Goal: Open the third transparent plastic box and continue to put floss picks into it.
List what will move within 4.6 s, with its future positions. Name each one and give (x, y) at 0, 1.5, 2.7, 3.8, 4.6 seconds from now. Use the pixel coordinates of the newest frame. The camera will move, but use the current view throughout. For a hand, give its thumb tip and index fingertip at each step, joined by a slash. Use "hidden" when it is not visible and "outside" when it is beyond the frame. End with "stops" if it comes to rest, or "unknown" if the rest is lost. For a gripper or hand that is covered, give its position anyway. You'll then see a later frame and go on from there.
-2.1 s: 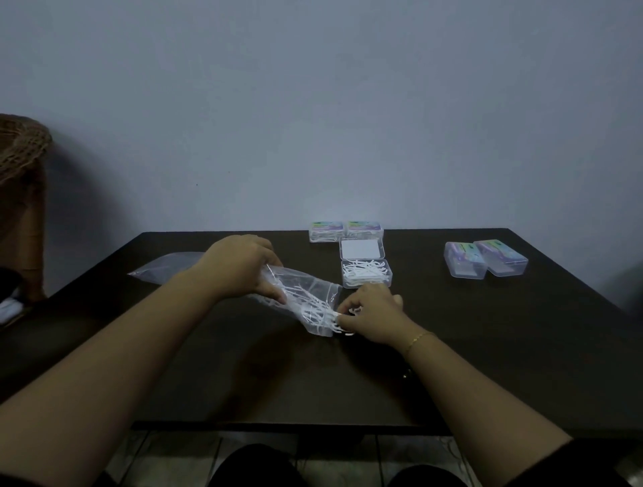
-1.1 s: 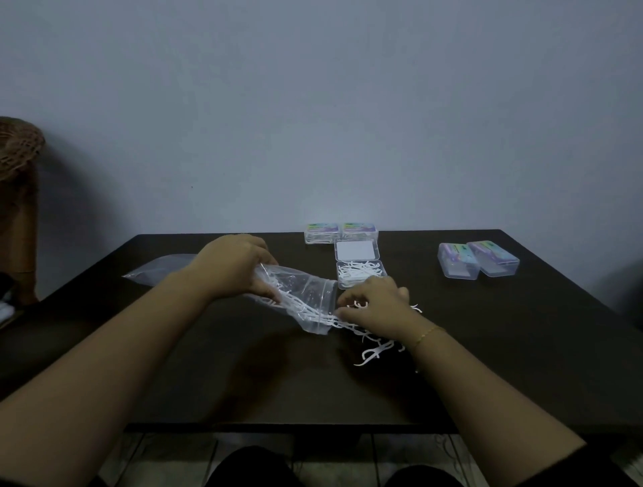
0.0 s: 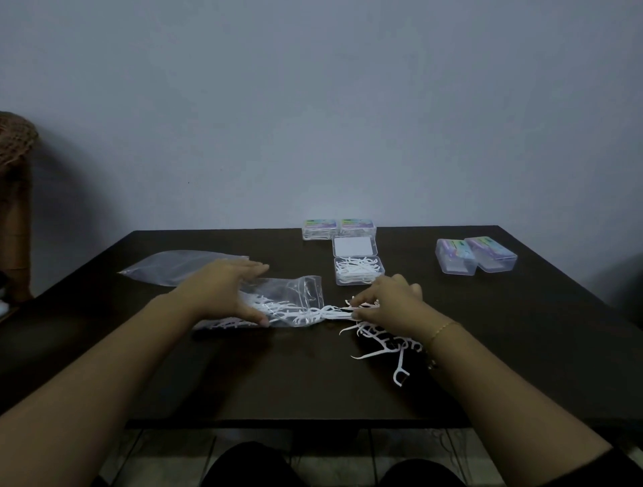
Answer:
clear plastic bag of floss picks: (259, 304) (244, 298) stops
pile of white floss picks: (377, 335) (395, 325) stops
small bunch of white floss picks: (353, 284) hidden hidden (394, 247) (360, 258)
left hand: (271, 325)/(270, 263) (354, 292)/(353, 295) (362, 298)/(353, 300) (357, 256)/(355, 257) (343, 250)/(352, 245)
right hand: (347, 307)/(345, 299) (400, 291)/(399, 288) (407, 285)/(407, 296) (392, 239)/(389, 244) (367, 252)/(360, 255)

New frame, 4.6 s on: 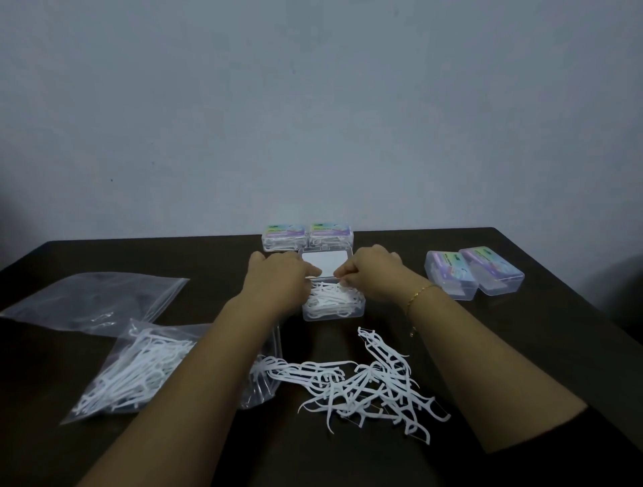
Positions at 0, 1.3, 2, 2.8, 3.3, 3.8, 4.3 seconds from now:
small bunch of white floss picks: hidden (379, 346) (397, 321) (400, 331) (393, 316) (361, 278) (316, 290)
left hand: (308, 273)/(321, 264) (367, 341)/(365, 338) (374, 346)/(372, 335) (350, 349)/(346, 345) (326, 278)/(329, 271) (322, 278)/(326, 274) (289, 281)/(292, 291)
right hand: (340, 274)/(331, 276) (389, 355)/(397, 347) (404, 326)/(407, 332) (408, 338)/(411, 345) (399, 320)/(402, 327) (365, 282)/(369, 290) (321, 284)/(326, 285)

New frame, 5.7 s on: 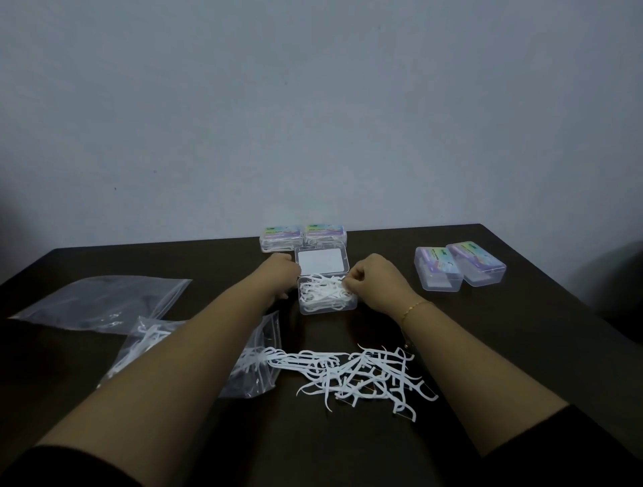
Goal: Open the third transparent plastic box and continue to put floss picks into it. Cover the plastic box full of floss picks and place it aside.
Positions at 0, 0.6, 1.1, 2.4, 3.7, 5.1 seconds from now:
clear plastic box with pastel label: (327, 292) (333, 299) (335, 304) (333, 310) (309, 249) (308, 252)
clear plastic box with pastel label: (438, 269) (438, 269) (438, 269) (438, 269) (438, 269) (346, 307)
left hand: (295, 274)/(299, 267) (301, 279)/(307, 268) (304, 282)/(307, 271) (317, 310)/(319, 299) (293, 277)/(298, 242) (348, 333)/(303, 269)
right hand: (344, 279)/(346, 289) (371, 272)/(360, 247) (371, 283)/(358, 264) (355, 312)/(351, 297) (344, 273)/(323, 238) (347, 321)/(339, 303)

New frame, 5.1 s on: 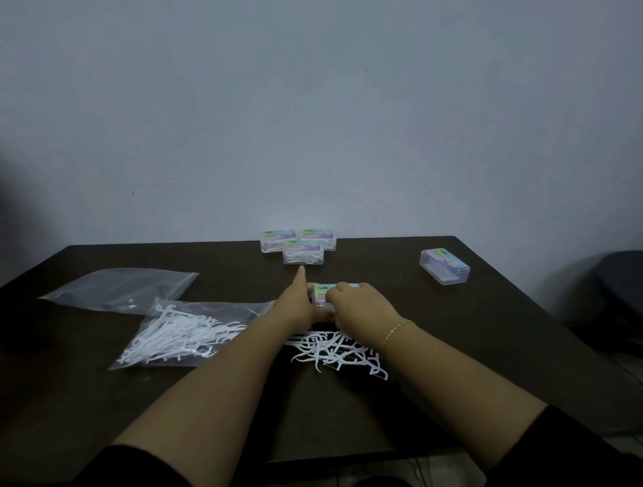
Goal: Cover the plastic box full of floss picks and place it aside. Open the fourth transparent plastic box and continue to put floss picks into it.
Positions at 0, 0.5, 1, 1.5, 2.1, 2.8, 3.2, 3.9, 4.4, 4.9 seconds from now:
small bunch of white floss picks: hidden hidden hidden hidden hidden hidden (364, 325) (325, 302) (334, 307) (334, 307)
left hand: (335, 316)/(298, 265) (334, 316)/(298, 272) (337, 320)/(298, 272) (336, 320)/(300, 273) (333, 310)/(319, 264) (327, 315)/(280, 251) (326, 313)/(280, 252) (327, 314)/(282, 252) stops
right hand: (334, 306)/(328, 292) (335, 308)/(328, 295) (345, 262)/(329, 244) (336, 262)/(337, 249) (371, 322)/(362, 317) (366, 339)/(360, 326) (363, 326)/(364, 328) (328, 296)/(331, 292) (356, 307)/(355, 309) (384, 333)/(379, 336)

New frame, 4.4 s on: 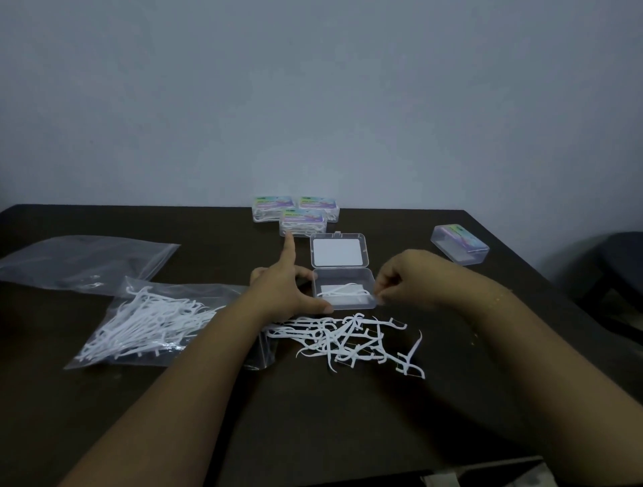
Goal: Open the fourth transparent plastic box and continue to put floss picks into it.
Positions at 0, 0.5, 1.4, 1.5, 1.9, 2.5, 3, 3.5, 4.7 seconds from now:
small bunch of white floss picks: hidden hidden (369, 335) (371, 322) (387, 271) (347, 271) (347, 295) stops
small bunch of white floss picks: hidden hidden hidden hidden hidden hidden hidden (404, 353) (399, 321)
right hand: (373, 293)/(370, 295) (403, 324)/(396, 325) (371, 332)/(370, 333) (375, 320)/(374, 324) (384, 279)/(381, 280) (347, 271)/(344, 270) (361, 277)/(352, 273) (412, 352)/(386, 321) (396, 326)/(396, 324)

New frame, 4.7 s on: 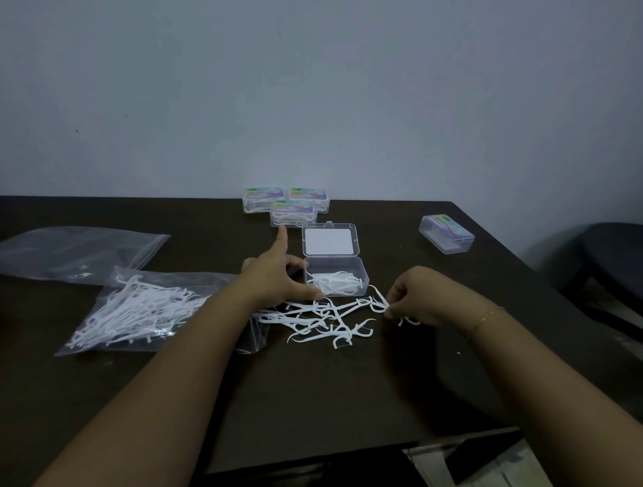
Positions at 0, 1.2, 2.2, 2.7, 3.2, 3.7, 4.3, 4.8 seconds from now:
small bunch of white floss picks: (387, 306) (331, 269) hidden hidden hidden hidden hidden hidden
small bunch of white floss picks: hidden hidden hidden hidden hidden (354, 338) (363, 338) (365, 346)
left hand: (326, 288)/(280, 219) (328, 287)/(280, 217) (313, 308)/(309, 292) (299, 308)/(288, 301) (309, 271)/(299, 275) (344, 244)/(335, 250) (336, 256)/(335, 251) (325, 258)/(320, 262)
right hand: (384, 310)/(384, 309) (338, 267)/(334, 267) (336, 325)/(339, 320) (336, 315)/(355, 320) (354, 312)/(362, 316) (354, 311)/(352, 319) (371, 333)/(353, 324) (380, 347)/(378, 344)

